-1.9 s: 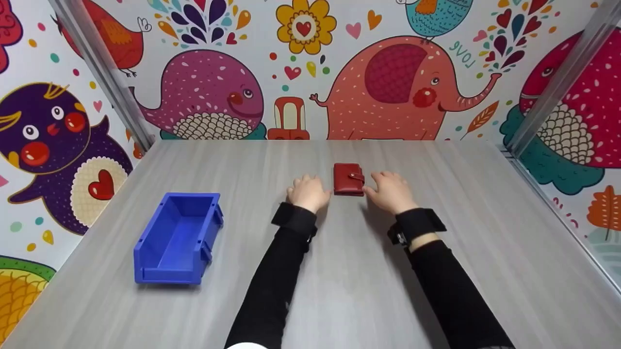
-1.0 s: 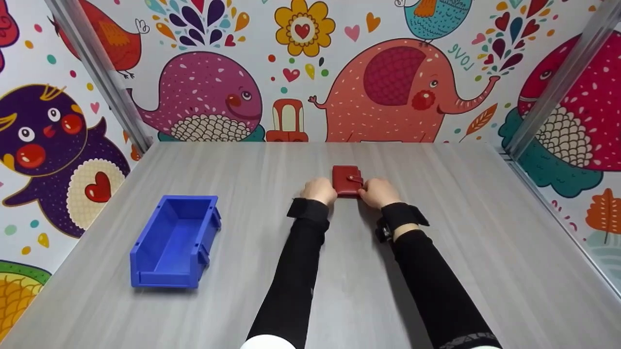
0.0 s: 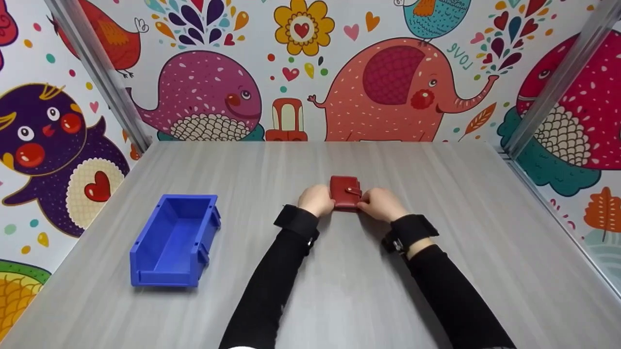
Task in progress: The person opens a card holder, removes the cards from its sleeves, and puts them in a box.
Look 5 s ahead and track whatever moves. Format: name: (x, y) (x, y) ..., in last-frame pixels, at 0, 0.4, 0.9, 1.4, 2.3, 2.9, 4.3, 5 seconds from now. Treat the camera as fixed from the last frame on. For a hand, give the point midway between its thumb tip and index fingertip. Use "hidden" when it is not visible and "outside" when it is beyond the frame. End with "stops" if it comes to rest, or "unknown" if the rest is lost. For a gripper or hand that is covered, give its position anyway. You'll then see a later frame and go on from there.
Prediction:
red card holder: (344, 192) (344, 202) (342, 212) (342, 219) (341, 223) stops
left hand: (330, 206) (329, 217) (327, 228) (326, 236) (325, 241) (325, 231) stops
right hand: (358, 210) (358, 220) (359, 230) (360, 238) (360, 241) (357, 225) (350, 221) (351, 221)

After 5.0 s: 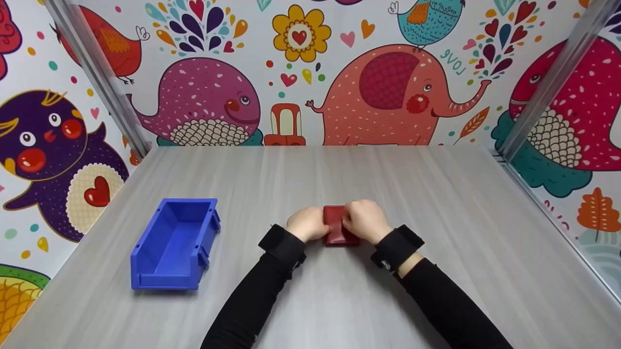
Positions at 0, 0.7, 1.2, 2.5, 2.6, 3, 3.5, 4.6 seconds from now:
left hand: (326, 231) (327, 231) (327, 230) (327, 232) (327, 232) (326, 233) (326, 232) (347, 235)
right hand: (349, 223) (348, 222) (349, 222) (367, 223) (369, 224) (373, 229) stops

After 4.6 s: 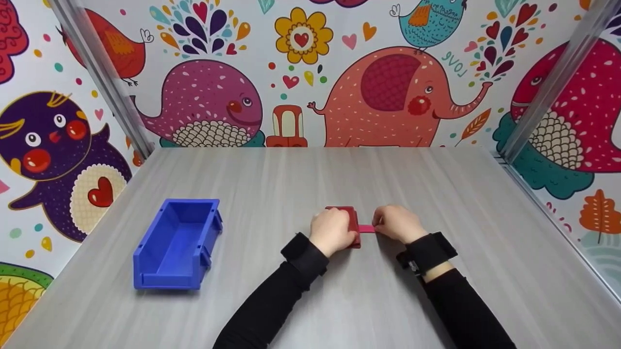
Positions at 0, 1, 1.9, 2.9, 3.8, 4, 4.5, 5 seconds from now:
red card holder: (350, 223) (345, 211) (350, 215) (335, 228) (329, 227) stops
left hand: (348, 236) (357, 238) (352, 234) (311, 231) (296, 236) stops

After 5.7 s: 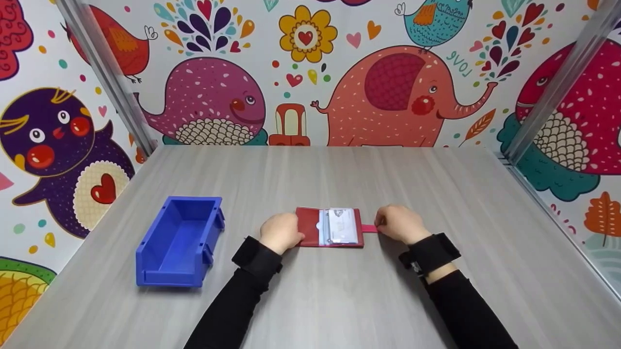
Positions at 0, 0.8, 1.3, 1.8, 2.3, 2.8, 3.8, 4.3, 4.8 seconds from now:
left hand: (298, 238) (298, 238) (298, 238) (298, 238) (299, 236) (305, 229) (320, 226) (322, 230) (324, 231)
right hand: (379, 230) (360, 227) (355, 231) stops

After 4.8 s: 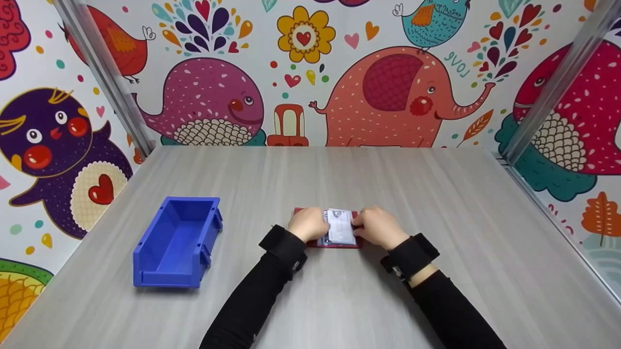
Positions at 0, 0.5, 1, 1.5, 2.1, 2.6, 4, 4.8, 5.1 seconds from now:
white card: (341, 226) (340, 226) (340, 226) (340, 225) (339, 225) (339, 226) (338, 225) (324, 223) (318, 222)
left hand: (322, 231) (326, 230) (327, 230) (327, 230) (326, 231) (326, 231) (325, 230) (308, 230) (302, 230)

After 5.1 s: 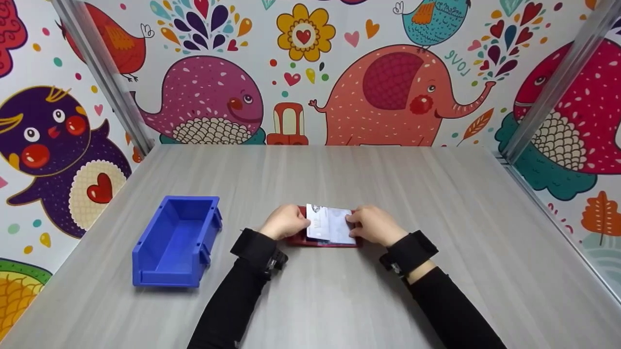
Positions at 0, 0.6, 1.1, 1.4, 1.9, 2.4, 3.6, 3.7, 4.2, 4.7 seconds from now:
white card: (318, 221) (317, 216) (324, 212) (327, 213) (323, 207) (274, 195) (186, 205) (180, 209) (181, 219) (186, 240)
left hand: (302, 229) (300, 225) (305, 222) (309, 222) (305, 217) (258, 208) (174, 220) (167, 223) (163, 232) (162, 231)
right hand: (347, 233) (347, 231) (343, 220) (343, 219) (342, 220) (345, 227) (349, 234) stops

